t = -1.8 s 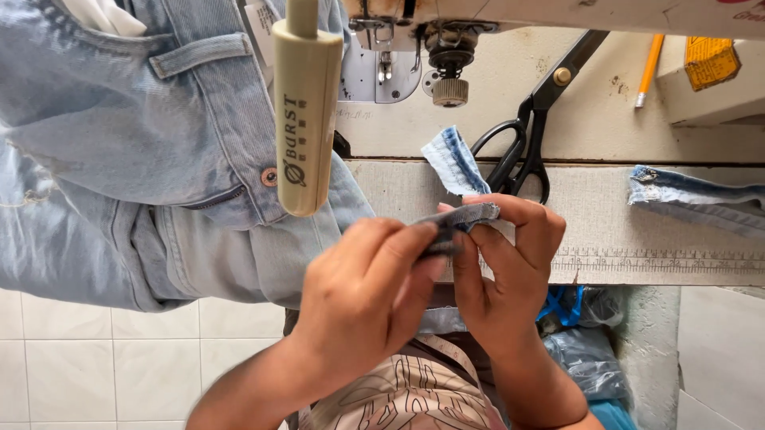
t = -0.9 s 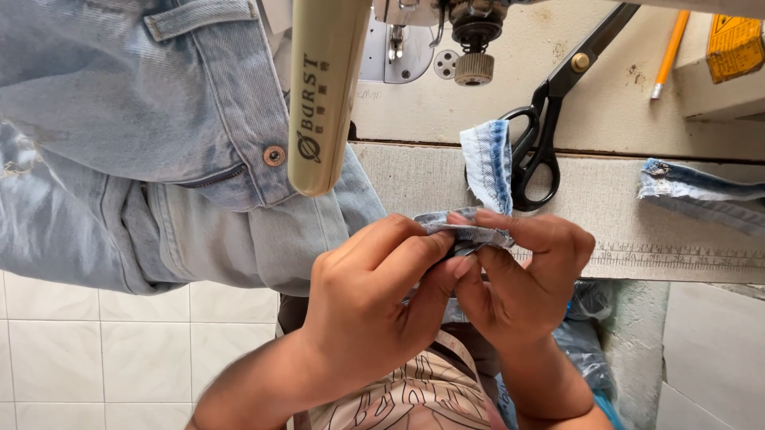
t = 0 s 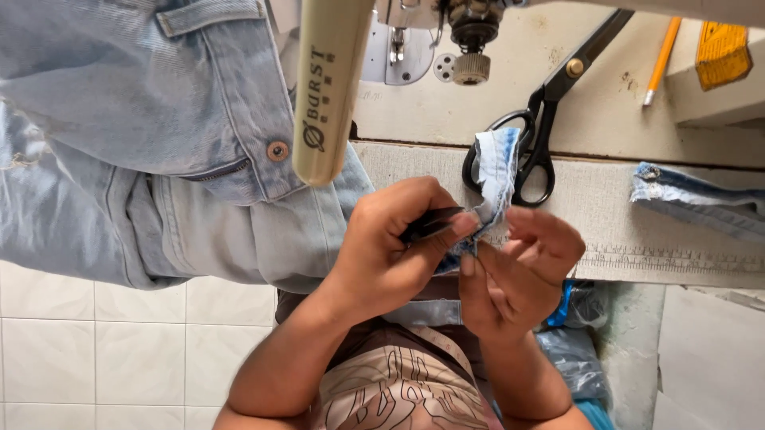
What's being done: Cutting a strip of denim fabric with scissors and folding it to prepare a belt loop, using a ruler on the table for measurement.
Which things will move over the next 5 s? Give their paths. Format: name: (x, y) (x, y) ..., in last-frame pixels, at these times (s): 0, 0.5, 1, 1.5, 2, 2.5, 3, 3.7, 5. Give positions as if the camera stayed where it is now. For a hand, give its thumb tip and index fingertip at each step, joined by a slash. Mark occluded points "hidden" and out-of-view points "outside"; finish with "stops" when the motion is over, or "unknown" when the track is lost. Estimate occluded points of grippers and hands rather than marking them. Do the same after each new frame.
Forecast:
light blue denim hem strip: (494, 197) (486, 193) (480, 202) (478, 207) (476, 201) (472, 208) (464, 210) (485, 198) (482, 186)
small black thread snips: (430, 223) (447, 251) (441, 256) (410, 261) (399, 251) (415, 261) (423, 268) (430, 251) (430, 211)
left hand: (471, 217)/(442, 234) (450, 259)/(447, 221) (452, 263)/(445, 239) (455, 253)/(438, 256) (450, 243)/(423, 258) (456, 265)/(437, 249) (452, 268)/(440, 254) (456, 250)/(428, 259) (449, 214)/(439, 220)
right hand: (471, 253)/(472, 245) (470, 233)/(457, 222) (473, 245)/(458, 234) (467, 248)/(452, 223) (468, 241)/(458, 243) (471, 256)/(450, 236) (475, 248)/(472, 263) (474, 238)/(472, 231) (445, 236)/(455, 269)

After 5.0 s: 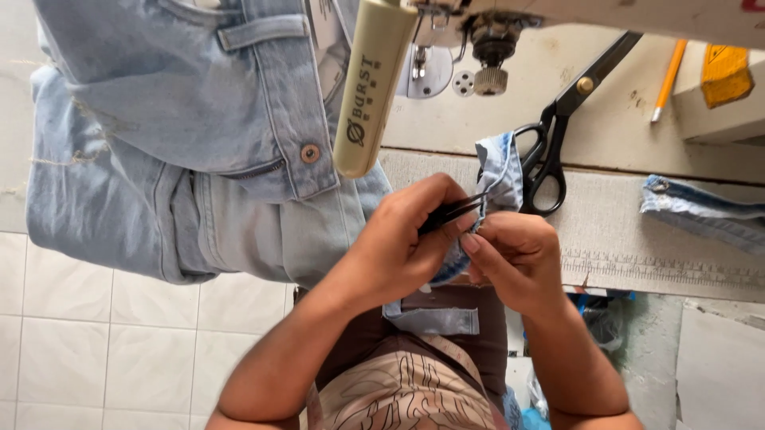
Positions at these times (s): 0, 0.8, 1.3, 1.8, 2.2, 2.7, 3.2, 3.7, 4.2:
light blue denim hem strip: (498, 191) (497, 201) (475, 215) (473, 217) (473, 214) (468, 211) (437, 185) (453, 203) (459, 207)
small black thread snips: (449, 213) (430, 210) (439, 262) (429, 267) (421, 270) (406, 230) (369, 214) (384, 244) (405, 206)
left hand: (467, 216)/(458, 221) (480, 237)/(464, 203) (449, 269)/(445, 245) (452, 264)/(449, 244) (451, 257)/(443, 256) (450, 251)/(431, 207) (402, 208)/(399, 212) (426, 242)/(415, 236) (444, 223)/(437, 233)
right hand: (462, 238)/(471, 270) (454, 262)/(467, 250) (457, 252)/(458, 245) (456, 256)/(463, 250) (454, 258)/(467, 264) (448, 250)/(463, 261) (499, 250)/(508, 214) (457, 265)/(463, 268) (441, 256)/(453, 273)

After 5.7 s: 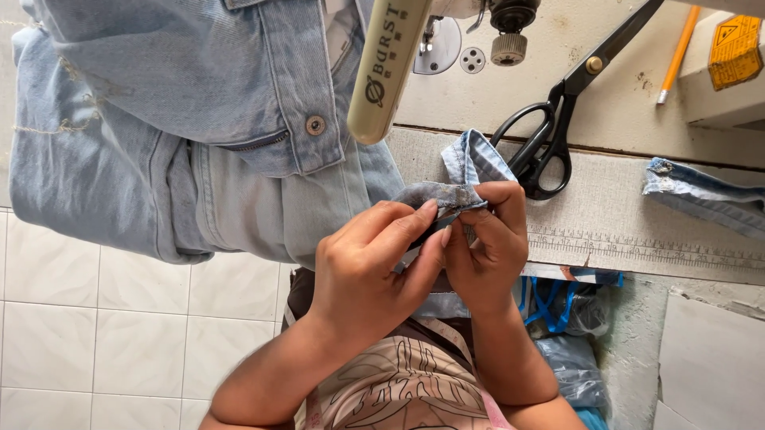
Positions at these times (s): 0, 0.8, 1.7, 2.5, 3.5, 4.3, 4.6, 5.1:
light blue denim hem strip: (460, 185) (474, 185) (474, 184) (473, 188) (469, 187) (468, 199) (471, 199) (483, 184)
small black thread snips: (430, 229) (420, 231) (414, 185) (444, 227) (446, 235) (421, 250) (424, 244) (443, 213)
left hand: (439, 229)/(435, 209) (450, 217)/(441, 223) (454, 178)/(451, 198) (462, 215)/(468, 208) (444, 250)/(443, 207) (449, 241)/(447, 227) (456, 231)/(441, 239) (477, 208)/(464, 191)
right hand: (456, 215)/(452, 226) (459, 217)/(459, 222) (453, 217)/(463, 223) (448, 238)/(440, 209) (474, 201)/(465, 211) (466, 224)/(456, 234) (464, 226)/(459, 231) (460, 225)/(444, 225)

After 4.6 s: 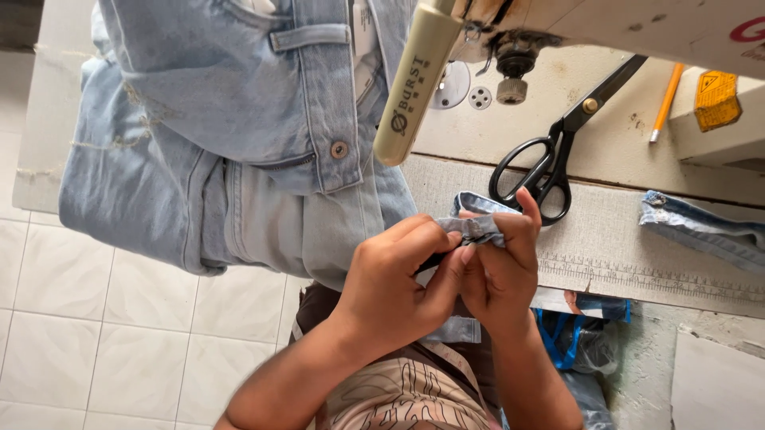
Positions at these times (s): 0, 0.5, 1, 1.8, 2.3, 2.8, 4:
light blue denim hem strip: (476, 222) (486, 209) (496, 199) (499, 255) (510, 240) (523, 262) (497, 249)
small black thread snips: (433, 259) (452, 231) (459, 219) (468, 220) (455, 180) (429, 134) (429, 134)
left hand: (462, 250)/(448, 257) (481, 230)/(469, 214) (481, 218)/(485, 208) (477, 226)/(507, 202) (457, 183)/(466, 167) (528, 242)/(531, 238) (487, 215)/(494, 216)
right hand: (469, 247)/(464, 253) (465, 246)/(450, 246) (469, 246)/(488, 234) (518, 257)/(519, 223) (561, 255)/(565, 230) (539, 255)/(539, 228) (530, 256)/(530, 239)

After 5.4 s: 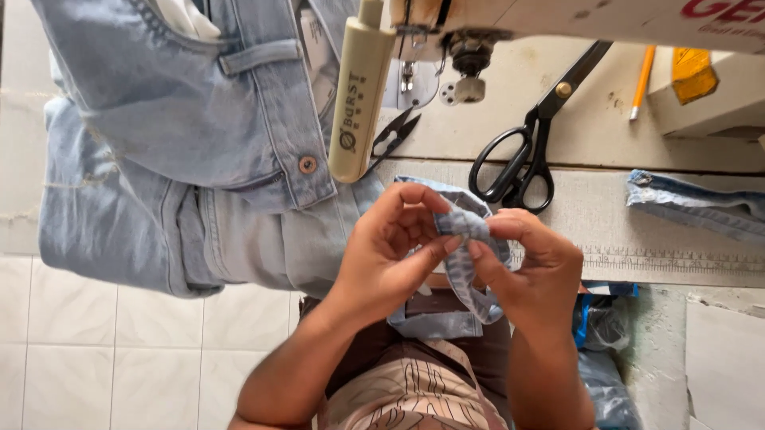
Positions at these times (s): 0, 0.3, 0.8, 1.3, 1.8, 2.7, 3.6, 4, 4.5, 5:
light blue denim hem strip: (464, 236) (459, 237) (448, 227) (439, 206) (444, 212) (430, 194) (440, 211) stops
left hand: (457, 243)/(443, 215) (452, 233)/(436, 206) (448, 225)/(422, 174) (446, 225)/(398, 161) (434, 219)/(389, 164) (428, 212)/(378, 162) (432, 220)/(389, 161) (435, 222)/(396, 164) stops
right hand: (470, 243)/(478, 235) (470, 238)/(476, 232) (460, 230)/(471, 214) (457, 214)/(455, 212) (487, 218)/(486, 215) (467, 196)/(463, 197) (453, 225)/(461, 185) (450, 230)/(459, 190) stops

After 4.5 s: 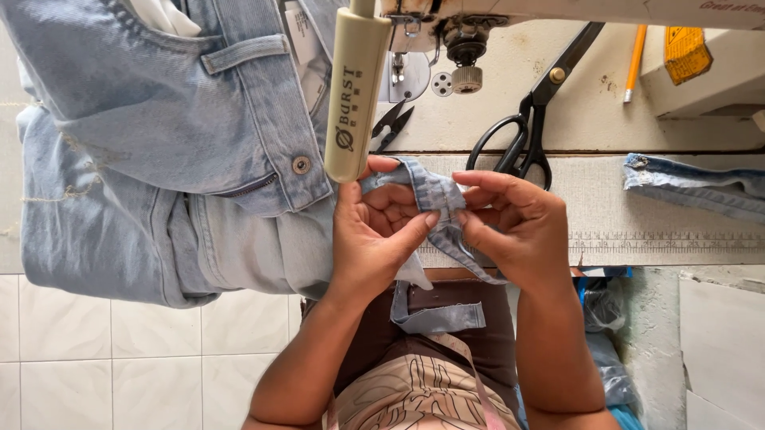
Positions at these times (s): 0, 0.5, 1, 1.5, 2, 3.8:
light blue denim hem strip: (439, 205) (437, 202) (429, 191) (439, 204) (432, 193) (416, 219)
left hand: (436, 214)/(392, 162) (435, 212)/(392, 161) (433, 208)/(390, 162) (429, 209)/(388, 162) (431, 211)/(381, 159) (368, 185)/(321, 141)
right hand: (451, 221)/(459, 180) (447, 221)/(459, 175) (448, 205)/(449, 205) (477, 191)/(471, 190) (472, 189)/(465, 184) (759, 349)/(758, 345)

